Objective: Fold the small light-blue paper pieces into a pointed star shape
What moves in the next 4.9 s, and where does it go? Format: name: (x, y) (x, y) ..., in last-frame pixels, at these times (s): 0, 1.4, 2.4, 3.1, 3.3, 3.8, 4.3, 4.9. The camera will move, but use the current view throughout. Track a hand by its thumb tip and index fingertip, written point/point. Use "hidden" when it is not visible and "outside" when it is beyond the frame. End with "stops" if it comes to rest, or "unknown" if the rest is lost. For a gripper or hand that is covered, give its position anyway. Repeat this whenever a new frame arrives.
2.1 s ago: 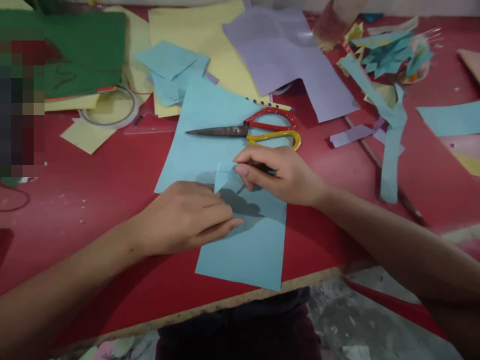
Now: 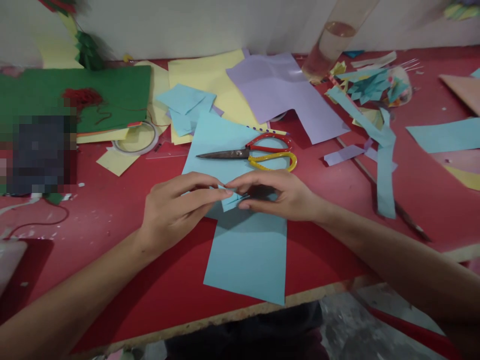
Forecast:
small folded light-blue paper triangle: (231, 199) (241, 182) (242, 176) (258, 151) (250, 157) (241, 167) (237, 170) (229, 165)
light-blue paper square: (181, 99) (181, 99) (190, 95) (203, 180) (213, 198) (220, 208) (224, 204) (214, 199)
stack of light-blue and purple paper squares: (188, 114) (188, 114) (196, 106) (194, 199) (208, 230) (214, 244) stops
left hand: (214, 192)/(231, 196) (178, 138)/(184, 121) (189, 122)/(200, 107) (168, 199)/(206, 174) (185, 231)/(220, 217) (204, 251)/(222, 199) (211, 205)/(219, 174) (198, 184)/(198, 161)
right hand: (241, 210)/(226, 188) (245, 189)/(242, 193) (247, 185)/(243, 190) (259, 168)/(252, 168) (254, 178)/(242, 167) (251, 175)/(242, 174) (251, 172)/(238, 165) (256, 182)/(221, 195)

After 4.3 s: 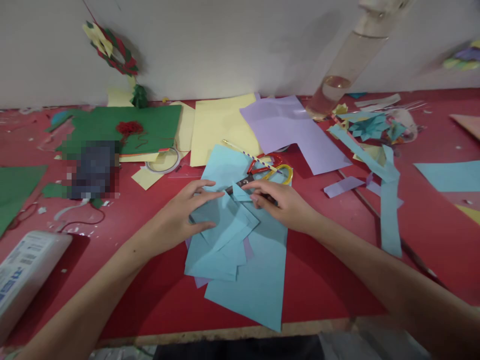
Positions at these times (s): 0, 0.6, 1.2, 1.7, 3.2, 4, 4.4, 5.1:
small folded light-blue paper triangle: (241, 194) (231, 192) stops
light-blue paper square: (227, 222) (219, 218) (229, 218) (226, 210) (230, 203) (235, 210) (235, 219) (231, 221)
left hand: (216, 222)/(225, 195) (207, 203)/(209, 184) (219, 212)/(224, 209) (209, 199)/(207, 182) (155, 165)/(136, 142) (222, 210)/(234, 195) (228, 214)/(233, 202) (232, 224)/(230, 218)
right hand: (254, 196)/(243, 189) (257, 206)/(225, 215) (235, 220)/(243, 223) (246, 218)/(238, 217) (246, 210)/(252, 216) (250, 203)/(253, 205) (246, 210)/(248, 211) (244, 219)/(250, 220)

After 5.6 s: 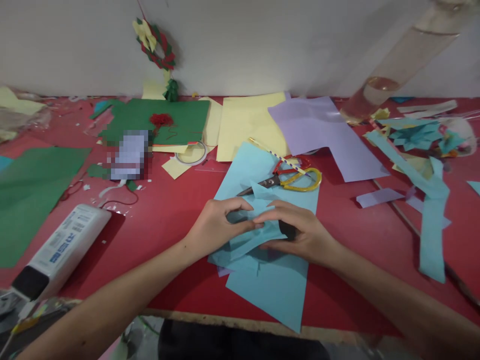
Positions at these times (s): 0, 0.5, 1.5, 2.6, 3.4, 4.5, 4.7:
light-blue paper square: (257, 230) (255, 219) (257, 207) (263, 205) (263, 204) (259, 211) (259, 212)
left hand: (262, 223)/(253, 217) (256, 218)/(258, 202) (245, 214)/(253, 208) (253, 215)/(257, 220) (252, 210)/(250, 223) (251, 209)/(247, 187) (250, 208)/(251, 197)
right hand: (260, 245)/(256, 223) (265, 226)/(263, 224) (270, 204)/(281, 211) (272, 210)/(277, 192) (271, 207)/(275, 193) (266, 217)/(270, 204) (268, 217)/(271, 203)

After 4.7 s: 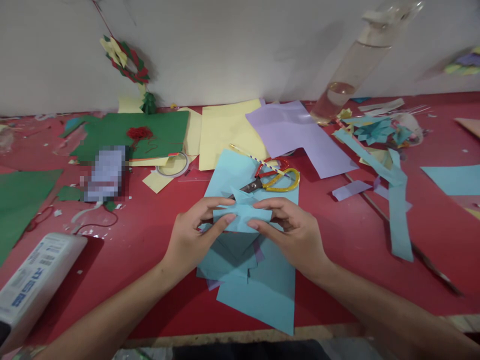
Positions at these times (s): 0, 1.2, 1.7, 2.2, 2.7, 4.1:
left hand: (232, 216)/(233, 204) (233, 220)/(239, 211) (232, 220)/(236, 211) (232, 220)/(237, 212) (233, 222)/(241, 214) (231, 222)/(244, 215)

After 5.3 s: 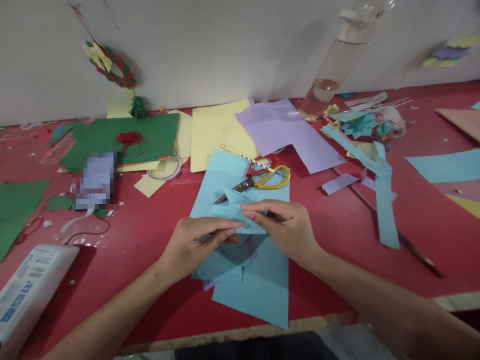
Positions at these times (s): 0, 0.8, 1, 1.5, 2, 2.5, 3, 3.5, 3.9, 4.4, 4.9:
light-blue paper square: (237, 219) (238, 217) (236, 221) (230, 222) (223, 232) (219, 234) (219, 234) (223, 227) (227, 224) (230, 224) (231, 224)
left hand: (231, 229)/(242, 225) (231, 225)/(225, 204) (231, 225)/(226, 208) (241, 237)/(238, 251) (247, 241)/(244, 261) (251, 247)/(247, 261) (252, 248)/(247, 263) (244, 241)/(242, 262) (234, 230)/(238, 260) (227, 221)/(233, 252) (224, 218)/(237, 249)
right hand: (247, 212)/(241, 207) (250, 209)/(246, 204) (249, 214)/(244, 208) (245, 220)/(239, 214) (241, 229)/(236, 222) (237, 231)/(231, 225) (238, 231)/(232, 222) (241, 225)/(236, 218) (243, 220)/(238, 215) stops

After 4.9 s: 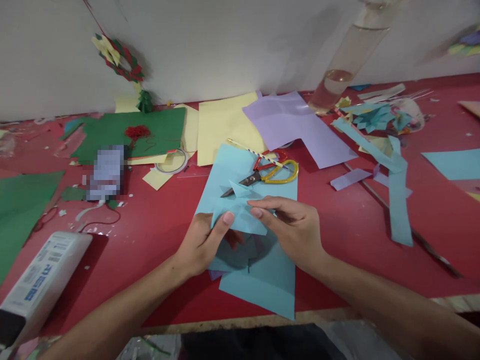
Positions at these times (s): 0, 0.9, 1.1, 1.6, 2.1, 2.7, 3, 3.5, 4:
left hand: (232, 210)/(244, 241) (243, 224)/(240, 245) (244, 225)/(239, 246) (240, 219)/(240, 244) stops

